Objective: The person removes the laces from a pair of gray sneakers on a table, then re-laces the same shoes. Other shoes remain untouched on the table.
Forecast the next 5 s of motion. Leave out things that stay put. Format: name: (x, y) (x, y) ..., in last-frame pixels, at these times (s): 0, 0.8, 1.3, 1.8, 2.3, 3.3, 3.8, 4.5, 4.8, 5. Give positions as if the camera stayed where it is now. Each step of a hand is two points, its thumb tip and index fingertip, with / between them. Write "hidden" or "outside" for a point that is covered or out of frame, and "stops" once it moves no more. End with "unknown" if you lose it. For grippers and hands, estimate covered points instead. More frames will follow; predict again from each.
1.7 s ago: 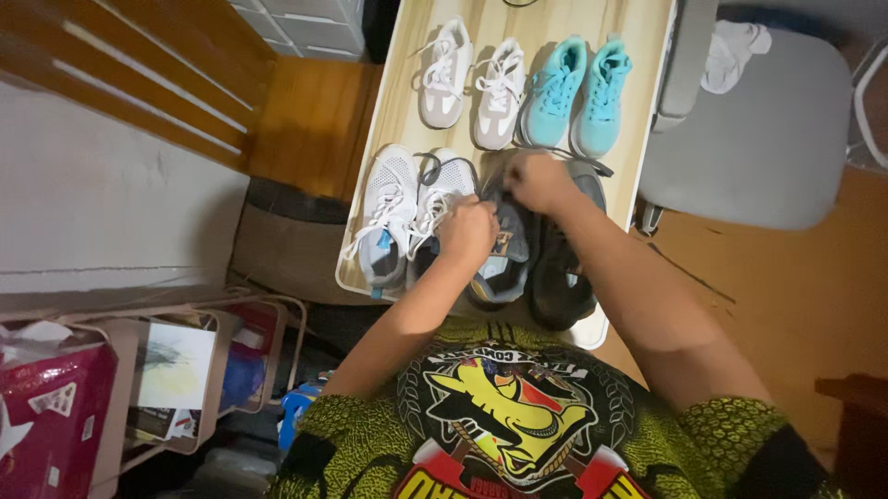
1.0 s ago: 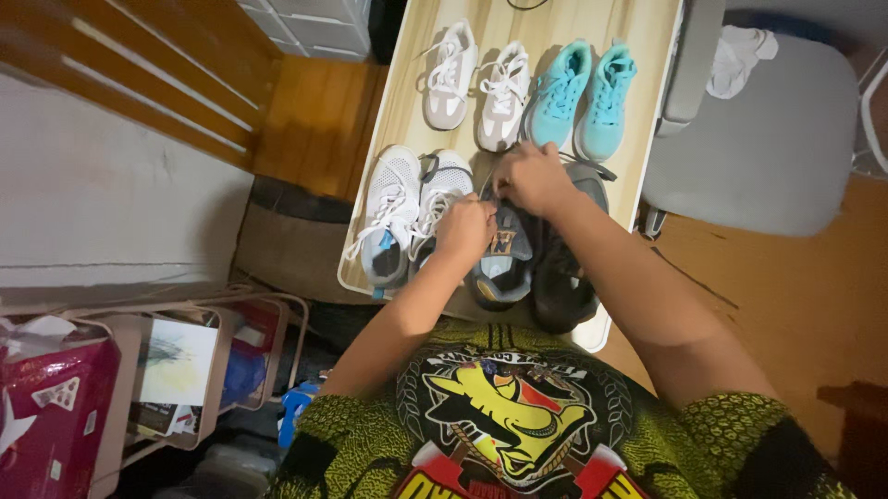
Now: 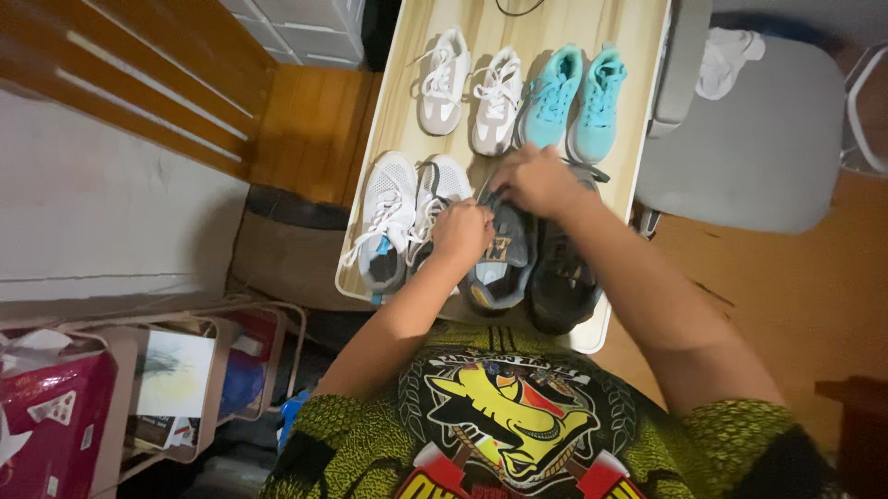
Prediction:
dark gray shoelace: (491, 180) (535, 155) (559, 158) (544, 171) (492, 186) (553, 161) (552, 155) (552, 149) (541, 148) (555, 145)
left hand: (488, 224)/(490, 218) (485, 224)/(488, 220) (486, 224)/(488, 219) (489, 226)/(487, 220) (488, 225)/(489, 218) (519, 207)/(560, 194) (509, 192)/(509, 192) (526, 179)/(527, 177) (516, 169)/(524, 158) (540, 205)/(542, 204)
right hand: (510, 199)/(501, 190) (502, 210)/(490, 201) (598, 129)/(597, 127) (561, 142)/(559, 133) (492, 207)/(489, 189) (552, 230)/(546, 221) (539, 245)/(548, 242) stops

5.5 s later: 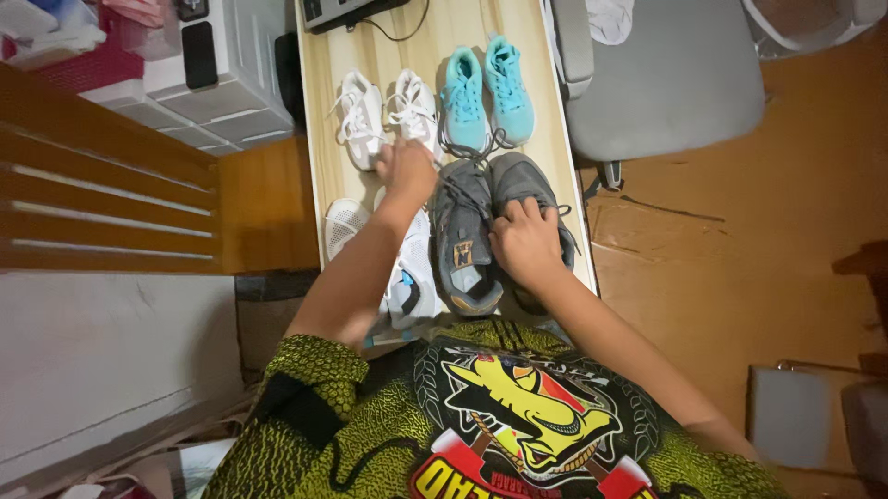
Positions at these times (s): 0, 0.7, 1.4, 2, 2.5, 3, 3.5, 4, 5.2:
dark gray shoelace: (461, 152) (463, 164) (485, 161) (439, 169) (438, 168) (415, 206) (380, 285) (380, 303) (422, 250)
gray sneaker: (465, 238) (468, 240) (472, 248) (466, 247) (468, 245) (462, 248) (462, 260) (460, 256) (457, 241)
left hand: (427, 172)/(429, 155) (408, 140)/(403, 128) (468, 173)/(470, 172) (481, 203)/(480, 203) (465, 186)/(469, 175) (378, 151)/(377, 147) (204, 286)/(199, 280) (368, 245)/(362, 219) (473, 254)/(471, 238)
right hand: (492, 238)/(499, 231) (495, 239)/(502, 233) (493, 232)/(500, 226) (490, 228)/(495, 223) (492, 224)/(497, 224) (473, 224)/(481, 206) (464, 214)/(459, 208) (482, 219)/(463, 205) (462, 193)/(465, 189)

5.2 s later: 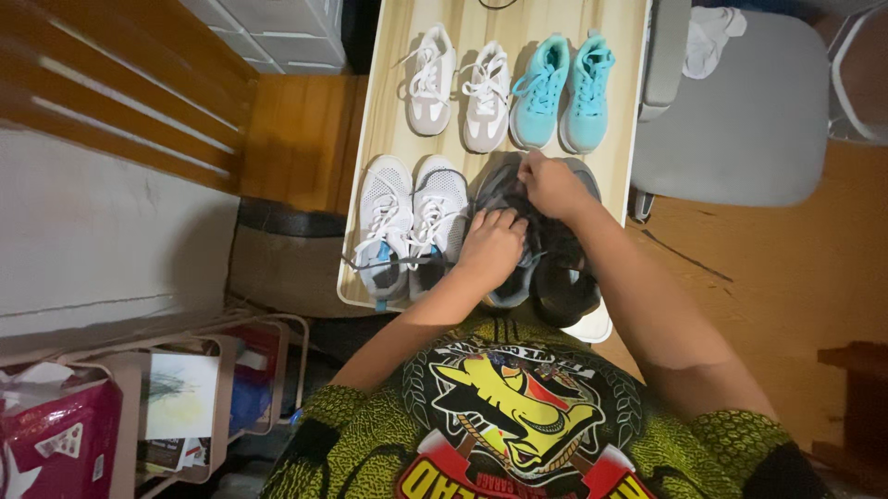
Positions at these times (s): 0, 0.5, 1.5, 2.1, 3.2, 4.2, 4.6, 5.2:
dark gray shoelace: (465, 222) (471, 203) (520, 151) outside (622, 71) (575, 102) (516, 131) (502, 133)
gray sneaker: (505, 222) (502, 223) (504, 242) (526, 224) (541, 237) (527, 226) stops
left hand: (521, 239)/(522, 223) (518, 238)/(520, 219) (518, 240)/(519, 224) (539, 224)/(545, 185) (558, 144)/(578, 184) outside (532, 184)/(507, 156) (494, 151)/(488, 141)
right hand: (523, 174)/(526, 171) (508, 172)/(509, 167) (534, 123)/(530, 86) outside outside (519, 182)/(519, 173) (546, 157)/(548, 149) (553, 190)/(555, 172)

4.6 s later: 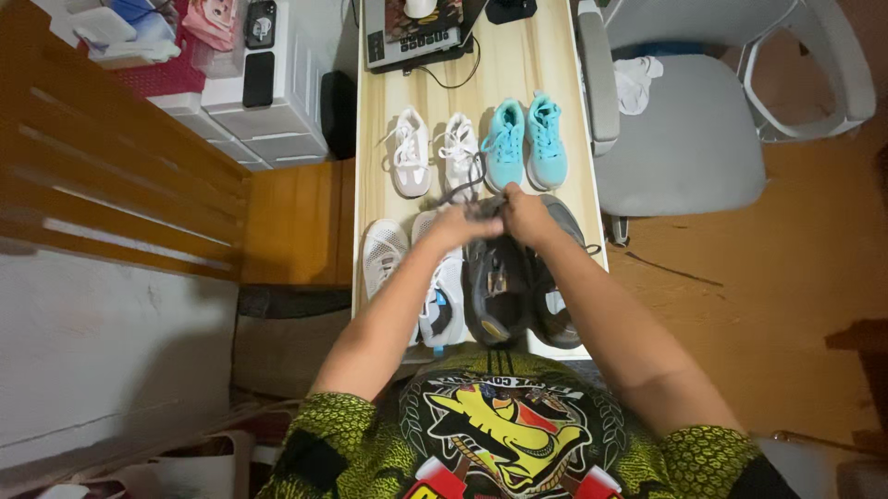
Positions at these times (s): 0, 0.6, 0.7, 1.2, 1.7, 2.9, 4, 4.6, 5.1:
dark gray shoelace: (475, 187) (464, 190) (456, 192) (478, 201) (481, 202) (521, 188) (509, 166) (526, 169) (471, 83)
left hand: (496, 229)/(472, 208) (460, 206)/(454, 198) (448, 204)/(435, 190) (473, 240)/(473, 223) (482, 237)/(470, 217) (443, 136)/(425, 98) (486, 187)/(462, 142) (498, 170)/(498, 163) (334, 24)/(315, 16)
right hand: (505, 205)/(505, 198) (518, 232)/(517, 216) (517, 230)/(518, 217) (525, 227)/(517, 222) (516, 236)/(519, 223) (563, 145)/(570, 138) (511, 168)/(508, 162) (501, 185)/(522, 163) (510, 129)/(500, 130)

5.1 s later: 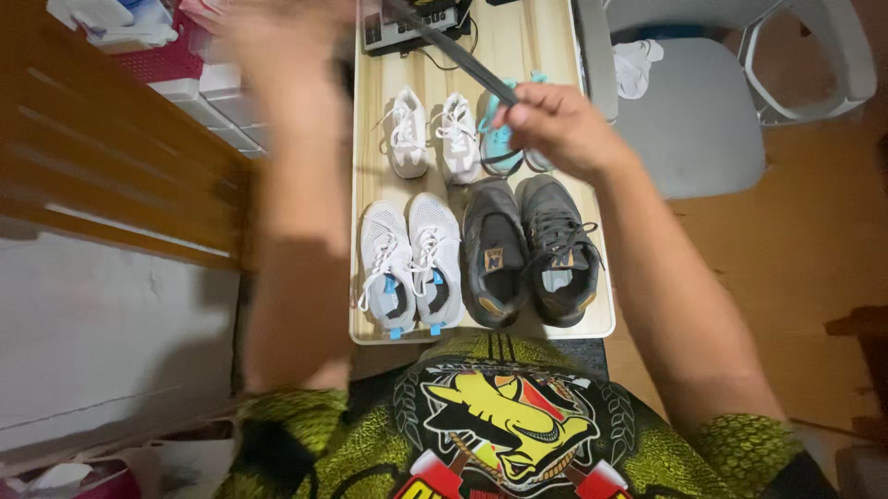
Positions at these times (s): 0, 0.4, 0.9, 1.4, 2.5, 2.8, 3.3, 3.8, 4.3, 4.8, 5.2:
dark gray shoelace: (472, 67) (475, 58) (470, 98) (476, 111) (500, 185) (489, 183) (473, 172) (427, 144) (411, 130) (397, 96) (397, 90)
white mesh sneaker: (387, 266) (387, 266) (387, 266) hidden (369, 257) (367, 233) (365, 203) (361, 199) (359, 197) (350, 183) (355, 176)
white mesh sneaker: (434, 261) (434, 261) (434, 261) (434, 261) (425, 262) (422, 247) (419, 224) (418, 217) (417, 214) (404, 198) (405, 184)
small white and beige sneaker: (407, 133) (407, 133) (407, 133) (407, 133) (407, 133) (407, 133) (407, 133) (407, 133) (394, 124) (384, 79) (377, 70)
small white and beige sneaker: (459, 139) (459, 139) (459, 139) (459, 139) (459, 139) (459, 139) (459, 139) (459, 139) (359, 53) (371, 48) (387, 61)
left hand: (336, 6)/outside (223, 156)/(219, 157) (501, 126)/(502, 122) (410, 36)/(426, 71) (424, 303)/(384, 264) (406, 287)/(382, 247) (400, 260)/(377, 222) (402, 258)/(377, 221) (399, 260)/(379, 223) (387, 245)/(372, 210) (387, 230)/(372, 197)
right hand: (510, 113)/(500, 115) (540, 41)/(541, 70) (502, 17)/(493, 35) (529, 166)/(515, 161) (522, 193)/(516, 180) (510, 196)/(509, 181) (492, 185)/(491, 169) (450, 150)/(421, 106) (426, 120)/(408, 114) (421, 85)/(407, 78) (424, 89)/(407, 68)

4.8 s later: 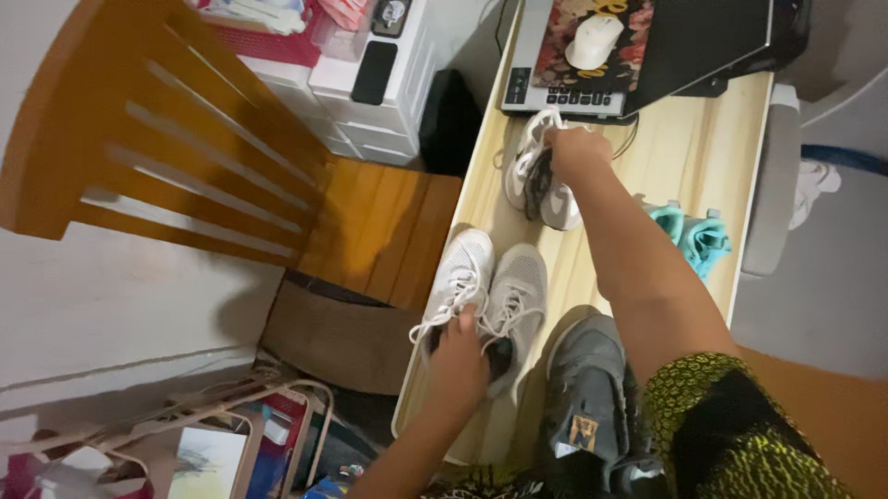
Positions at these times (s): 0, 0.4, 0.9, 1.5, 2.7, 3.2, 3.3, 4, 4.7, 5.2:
dark gray shoelace: (537, 180) (540, 177) (663, 248) (663, 187) (593, 252) (623, 293) stops
dark gray shoelace: (667, 446) (667, 446) (667, 446) (667, 446) (667, 446) (667, 446) (667, 446) (641, 410) (635, 426) (642, 435)
white mesh sneaker: (459, 286) (464, 271) (467, 287) (441, 297) stops
white mesh sneaker: (513, 313) (519, 293) (521, 312) (493, 312) stops
small white and beige sneaker: (529, 159) (530, 159) (517, 177) stops
turquoise sneaker: (666, 225) (666, 225) (634, 256) (632, 191) (615, 181) stops
turquoise sneaker: (703, 243) (703, 243) (679, 281) (677, 218) (660, 188) stops
left hand: (476, 353)/(470, 306) (478, 328)/(472, 287) (493, 339)/(471, 292) (428, 369)/(383, 326) (406, 420)/(381, 389) (532, 421)/(539, 404) (579, 418)/(590, 407) (591, 381)/(588, 376) (598, 421)/(599, 405) (609, 408)/(624, 396)
right hand: (561, 159)/(546, 143) (564, 167)/(552, 136) (680, 257)/(676, 225) (684, 189)/(668, 168) (605, 251)/(608, 238) (641, 317)/(640, 292) (662, 349)/(663, 337) (671, 412)/(677, 414) (695, 423)/(698, 390) (627, 422)/(638, 416)

